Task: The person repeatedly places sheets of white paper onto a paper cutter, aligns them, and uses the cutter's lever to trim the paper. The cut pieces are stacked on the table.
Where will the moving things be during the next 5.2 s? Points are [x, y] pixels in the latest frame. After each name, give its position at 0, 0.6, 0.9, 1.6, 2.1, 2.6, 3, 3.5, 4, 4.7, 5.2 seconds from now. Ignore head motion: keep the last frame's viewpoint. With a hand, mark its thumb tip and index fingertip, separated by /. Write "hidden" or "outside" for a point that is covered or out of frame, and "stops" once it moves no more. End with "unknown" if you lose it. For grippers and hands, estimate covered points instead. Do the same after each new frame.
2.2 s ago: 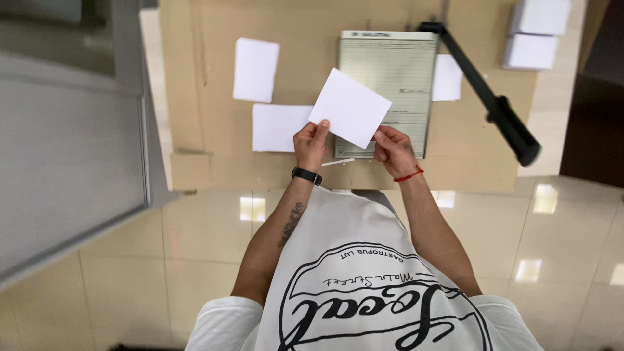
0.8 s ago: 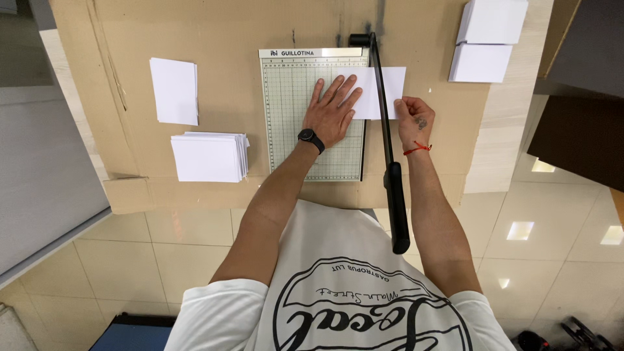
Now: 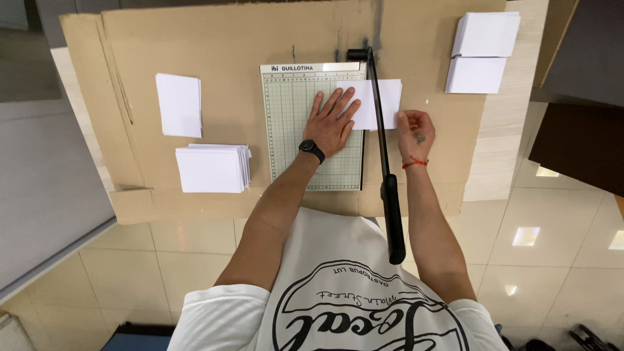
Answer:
black paper cutter lever: [384, 158] [368, 164] [364, 146] [381, 173] [363, 166] stops
left hand: [354, 121]/[362, 100] [349, 122]/[359, 102] [354, 125]/[360, 102] [353, 126]/[360, 104] [363, 137]/[370, 118] [348, 169]/[346, 145] [307, 194]/[305, 173] [243, 211]/[242, 201] [194, 207]/[180, 196] [191, 202]/[170, 189] [175, 205]/[157, 197]
right hand: [397, 111]/[401, 111] [364, 240]/[383, 204] [348, 220]/[353, 222] [344, 264]/[364, 228] [368, 124]/[369, 123] [383, 139]/[388, 142] [303, 181]/[310, 180] [213, 200]/[204, 187] [214, 194]/[204, 184] [208, 192]/[198, 180] [207, 197]/[198, 179]

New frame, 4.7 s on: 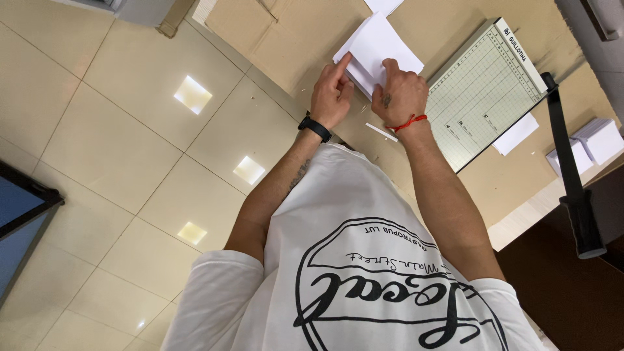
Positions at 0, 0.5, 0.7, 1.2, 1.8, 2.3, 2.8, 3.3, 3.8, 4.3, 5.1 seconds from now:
black paper cutter lever: [567, 168] [567, 168] [567, 168] [567, 168] [567, 168] [567, 168] [567, 168] [567, 168] [567, 168] [615, 187] [477, 156]
white paper sheet: [382, 55] [381, 55] [386, 53] [384, 64] [450, 118] [476, 148] [519, 130] [518, 128] [522, 128] [519, 128] [522, 137]
left hand: [348, 83]/[348, 51] [337, 71]/[326, 46] [347, 69]/[349, 61] [350, 66]/[352, 76] [422, 108]/[418, 118] [456, 151]/[453, 149] [510, 129]/[522, 119] [503, 129]/[524, 116] [506, 131]/[524, 116] [502, 132]/[520, 123] [505, 140]/[522, 130]
right hand: [383, 89]/[386, 69] [371, 93]/[386, 68] [383, 91]/[386, 70] [393, 96]/[399, 82] [454, 150]/[450, 146] [485, 168]/[481, 168] [520, 146]/[517, 146] [522, 144]/[516, 145] [531, 148]/[526, 148] [570, 232]/[591, 212] [421, 208]/[421, 211]

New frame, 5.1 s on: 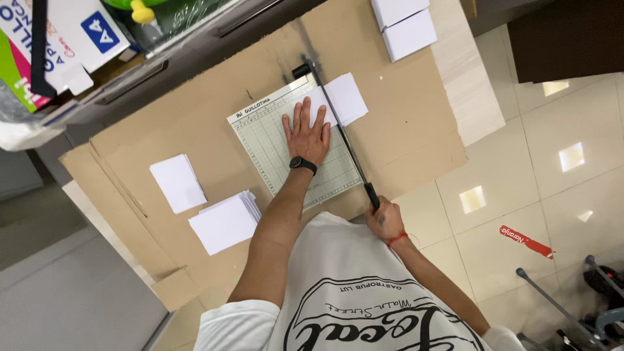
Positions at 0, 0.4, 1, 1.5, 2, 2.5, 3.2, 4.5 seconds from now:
black paper cutter lever: [344, 139] [357, 146] [351, 140] stops
small stack of cut white paper: [340, 92] [340, 92] [340, 92] [352, 106] [418, 191] [340, 172] [305, 172] [304, 174]
left hand: [330, 123]/[326, 105] [324, 122]/[321, 105] [329, 120]/[327, 98] [347, 116]/[343, 89] [405, 192]/[412, 172] [328, 181]/[324, 175] [301, 178]/[297, 169] [297, 180]/[293, 165]
right hand: [371, 212]/[375, 211] [370, 244]/[359, 193] [333, 112]/[337, 111] [392, 158]/[397, 162] [417, 195]/[417, 197] [349, 176]/[353, 177] [305, 174]/[306, 167] [308, 174]/[301, 168]

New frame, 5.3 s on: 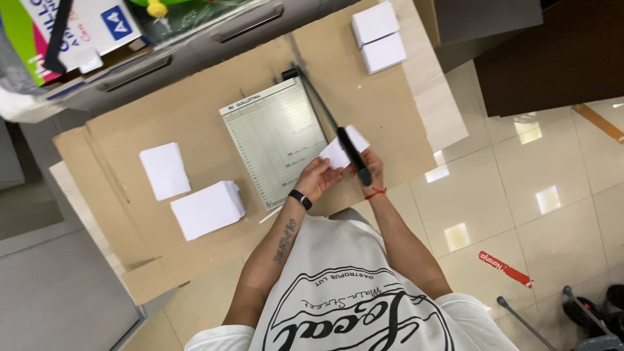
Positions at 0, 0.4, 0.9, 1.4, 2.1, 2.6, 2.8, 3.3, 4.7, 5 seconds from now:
small stack of cut white paper: [343, 148] [394, 64] [388, 46] [380, 54] stops
left hand: [327, 158]/[331, 157] [338, 164]/[337, 162] [340, 161]/[339, 160] [336, 174]/[334, 168] [264, 234]/[265, 227] [210, 246]/[200, 240] [207, 244]/[193, 240] [197, 253]/[184, 248] stops
right hand: [353, 151]/[354, 156] [400, 68]/[399, 74] [400, 48]/[394, 56] [389, 80]/[383, 90] [221, 235]/[221, 226] [223, 230]/[210, 217] [218, 230]/[205, 220] [213, 230]/[204, 217] [220, 227]/[206, 216] [219, 225]/[206, 212]

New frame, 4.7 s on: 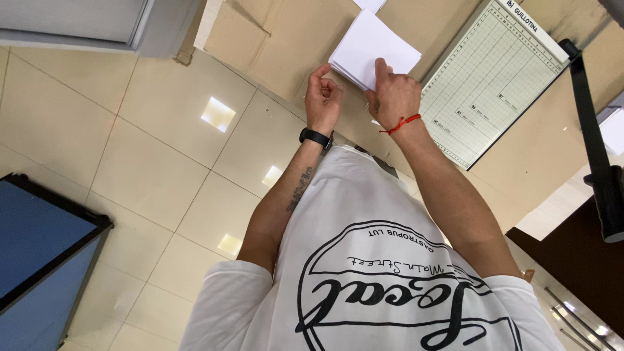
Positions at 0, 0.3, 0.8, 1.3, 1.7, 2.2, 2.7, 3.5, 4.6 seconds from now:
black paper cutter lever: [594, 144] [594, 144] [594, 144] [594, 144] [594, 144] [594, 144] [594, 144] [594, 144] [486, 147]
white paper sheet: [375, 53] [375, 52] [376, 53] [383, 60] [447, 94] [503, 115] [530, 106] [534, 103] [541, 112]
left hand: [338, 87]/[330, 65] [339, 86]/[330, 65] [353, 75]/[351, 65] [357, 71]/[359, 72] [421, 96]/[421, 102] [481, 108]/[482, 101] [525, 108]/[545, 94] [527, 115]/[543, 98] [533, 122]/[554, 109]
right hand: [372, 92]/[383, 71] [374, 90]/[384, 67] [376, 94]/[382, 66] [409, 91]/[418, 91] [458, 123]/[454, 125] [525, 133]/[521, 137] [544, 120]/[542, 121] outside/[619, 161] [432, 202]/[434, 203]

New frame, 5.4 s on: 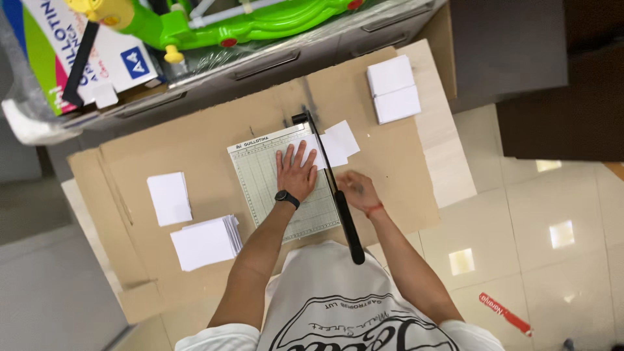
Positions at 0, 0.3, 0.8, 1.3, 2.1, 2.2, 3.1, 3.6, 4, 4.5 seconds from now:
white paper sheet: hidden hidden hidden hidden [185, 253] [183, 254] [183, 253] [179, 259] [189, 253] [234, 242]
left hand: [316, 163]/[316, 147] [325, 175]/[324, 157] [312, 215]/[304, 195] [251, 269]/[247, 259] [187, 281]/[170, 278] [182, 282]/[163, 280] [177, 278]/[164, 274] [174, 281]/[157, 277] [185, 264]/[179, 259] [216, 254]/[214, 250]
right hand: [365, 205]/[334, 182] [332, 164]/[335, 161] [333, 204]/[337, 208] [203, 279]/[208, 271] [213, 269]/[201, 252] [215, 268]/[202, 254] [203, 271]/[198, 252] [188, 279]/[194, 256] [195, 281]/[192, 259] [250, 252]/[251, 238]

